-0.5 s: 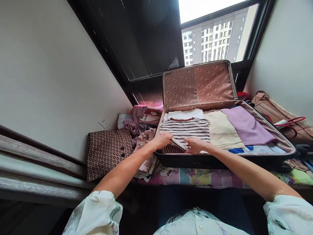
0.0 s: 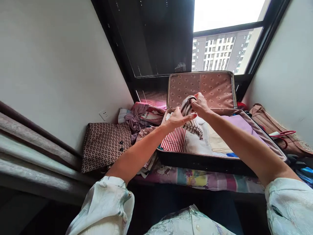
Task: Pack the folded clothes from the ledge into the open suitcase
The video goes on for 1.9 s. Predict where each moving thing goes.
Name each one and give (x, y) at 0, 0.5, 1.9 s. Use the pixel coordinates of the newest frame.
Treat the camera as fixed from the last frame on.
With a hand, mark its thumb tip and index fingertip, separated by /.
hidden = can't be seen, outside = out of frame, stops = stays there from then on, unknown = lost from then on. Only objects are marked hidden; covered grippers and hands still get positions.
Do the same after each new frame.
black and white striped garment: (191, 116) hidden (142, 138)
right hand: (190, 99)/(190, 98) (169, 111)/(172, 105) (196, 123)/(194, 120)

